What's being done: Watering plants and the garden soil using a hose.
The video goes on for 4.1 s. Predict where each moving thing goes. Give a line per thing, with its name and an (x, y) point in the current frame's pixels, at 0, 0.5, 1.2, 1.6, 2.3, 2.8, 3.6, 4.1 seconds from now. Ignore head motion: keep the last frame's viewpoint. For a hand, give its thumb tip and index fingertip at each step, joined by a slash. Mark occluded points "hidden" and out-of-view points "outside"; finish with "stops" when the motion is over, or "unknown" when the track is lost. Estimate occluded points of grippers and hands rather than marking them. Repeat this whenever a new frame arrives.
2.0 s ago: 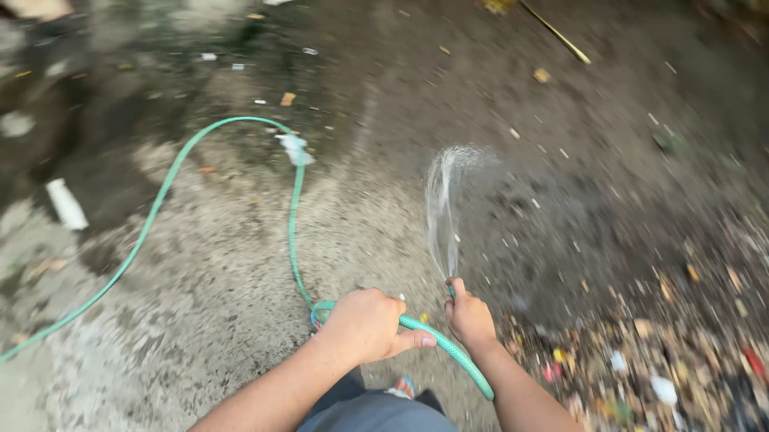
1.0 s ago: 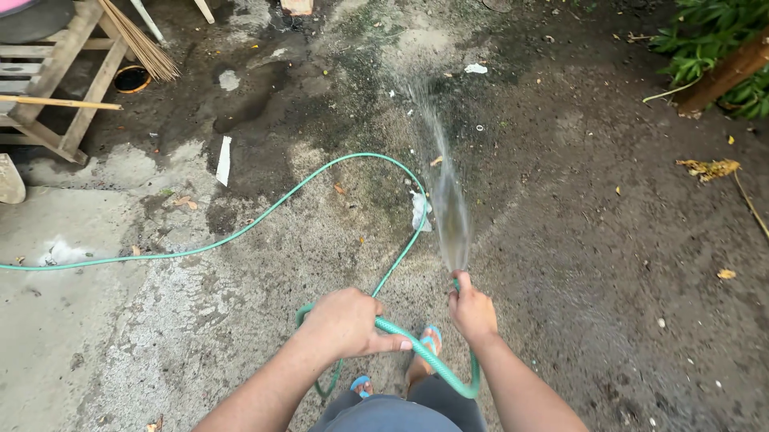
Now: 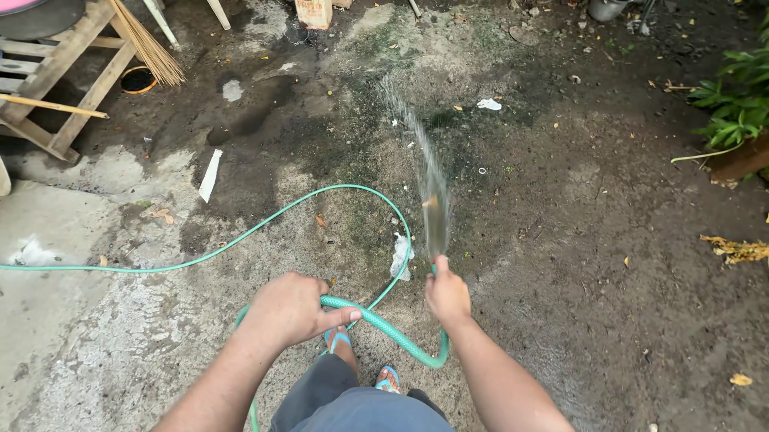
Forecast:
green garden hose: (394, 334) (380, 273) (350, 211) (355, 200) (382, 201) (384, 200) (384, 196) (392, 197)
left hand: (359, 314)/(316, 310) (349, 246)/(315, 248) (319, 181)/(278, 189) (325, 166)/(287, 175) (356, 167)/(320, 169) (356, 167)/(321, 170) (356, 167)/(321, 171) (363, 166)/(327, 169)
right hand: (433, 276)/(431, 269) (413, 230)/(412, 220) (390, 173)/(389, 165) (398, 165)/(398, 154) (437, 163)/(440, 157) (432, 155)/(431, 148) (438, 146)/(439, 140) (452, 152)/(454, 146)

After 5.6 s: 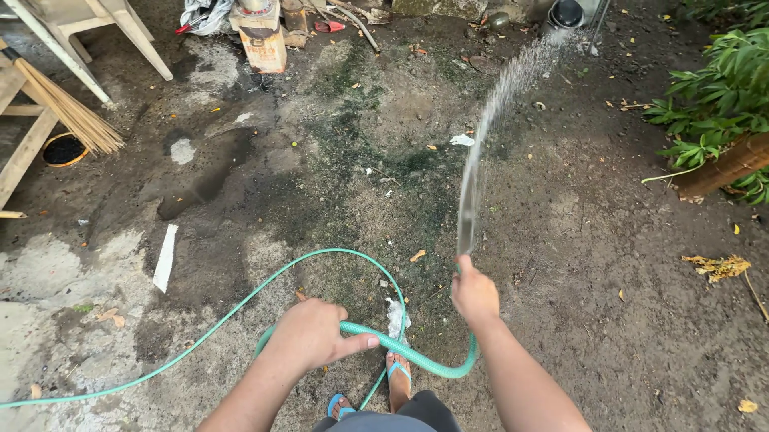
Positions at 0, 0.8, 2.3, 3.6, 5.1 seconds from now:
green garden hose: (411, 354) (401, 363) (429, 417) outside outside
left hand: (382, 341)/(332, 342) (366, 351)/(319, 353) (395, 417)/(346, 414) outside outside
right hand: (459, 275)/(458, 263) (443, 284)/(441, 275) (452, 379)/(443, 365) outside unknown

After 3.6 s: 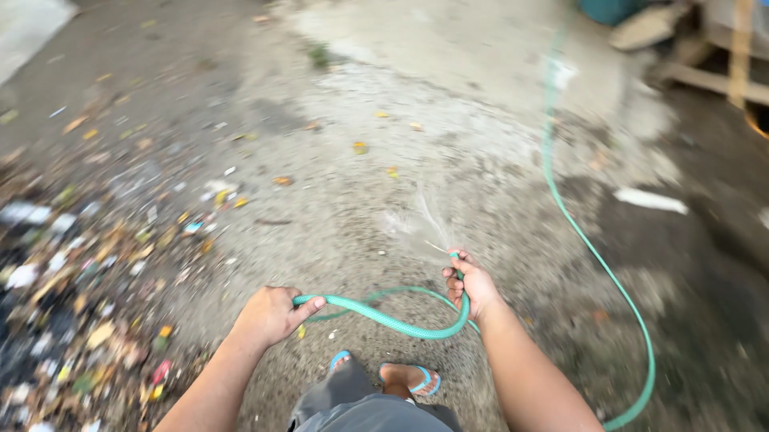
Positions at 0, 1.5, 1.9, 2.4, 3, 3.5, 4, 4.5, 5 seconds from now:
green garden hose: (390, 323) (412, 217) (443, 174) (401, 100) (344, 59) (309, 47) outside outside (248, 35)
left hand: (319, 302)/(292, 318) (344, 258)/(327, 285) (376, 223)/(358, 253) (356, 163)/(342, 197) (313, 121)/(305, 155) (295, 114)/(293, 152) (269, 57)/(275, 92) (264, 66)/(267, 98) (236, 82)/(239, 115)
right hand: (452, 258)/(453, 252) (433, 63)/(428, 39) (453, 14)/outside outside outside outside outside outside outside

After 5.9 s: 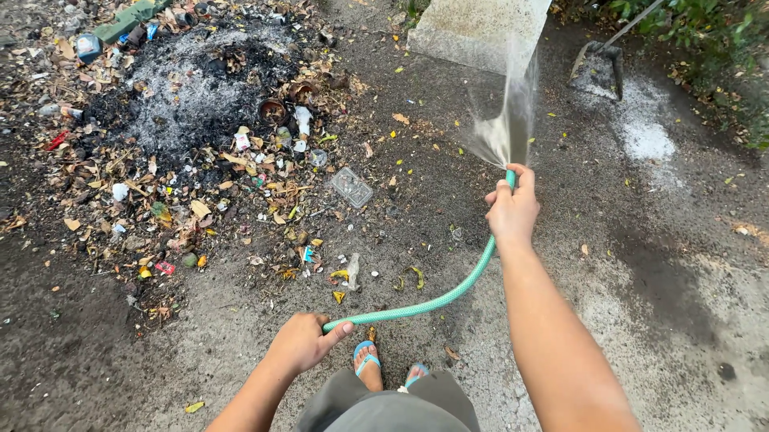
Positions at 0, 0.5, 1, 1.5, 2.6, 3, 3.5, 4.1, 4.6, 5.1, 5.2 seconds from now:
green garden hose: (425, 307) (413, 313) (423, 332) (431, 326) (590, 378) (595, 410) outside outside outside outside outside
left hand: (352, 325)/(314, 345) (342, 331)/(308, 351) (354, 339)/(315, 352) (356, 332)/(316, 346) (507, 365)/(463, 367) (517, 389)/(474, 389) outside outside outside outside outside
right hand: (505, 181)/(505, 168) (475, 179)/(470, 164) (473, 203)/(468, 188) (498, 202)/(495, 189) (663, 286)/(658, 275) (661, 323)/(650, 311) (661, 390)/(653, 369) outside outside outside outside

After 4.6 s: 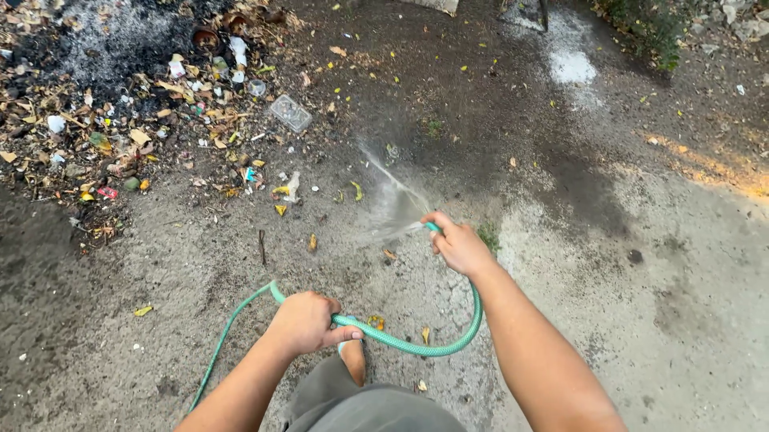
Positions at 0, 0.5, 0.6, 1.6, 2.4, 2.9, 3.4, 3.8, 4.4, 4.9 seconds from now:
green garden hose: (416, 349) (451, 402) (462, 419) outside outside outside outside outside outside outside
left hand: (361, 335)/(322, 325) (393, 381)/(356, 371) (402, 398)/(366, 384) outside outside outside outside outside outside outside
right hand: (433, 233)/(422, 224) (512, 290)/(507, 272) (523, 310)/(517, 292) (571, 421)/(572, 405) outside/(488, 426) outside/(441, 431) outside/(400, 410) (318, 416)/(313, 395) (304, 415)/(303, 396) outside

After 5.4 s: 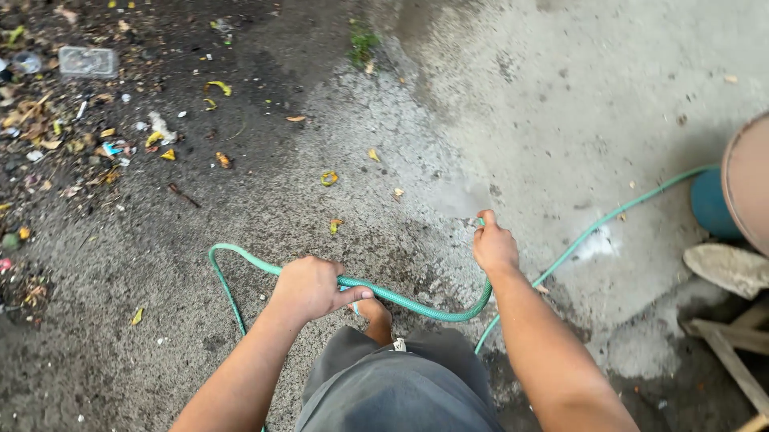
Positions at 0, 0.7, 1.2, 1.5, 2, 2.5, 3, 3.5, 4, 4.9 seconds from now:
green garden hose: (421, 310) (490, 409) outside outside (352, 398) (332, 383) (329, 386) (342, 399) (390, 421) outside
left hand: (370, 292)/(331, 291) (458, 403)/(426, 381) outside outside (287, 410)/(244, 415) (259, 393)/(221, 405) (260, 399)/(223, 401) (271, 412)/(237, 405) (331, 418)/(295, 395) outside
right hand: (482, 229)/(478, 219) (542, 339)/(537, 330) (532, 364)/(526, 353) (486, 326)/(480, 315) (405, 277)/(401, 265) (395, 251)/(394, 240) (405, 244)/(404, 233) (415, 260)/(414, 246) (501, 319)/(503, 306) outside

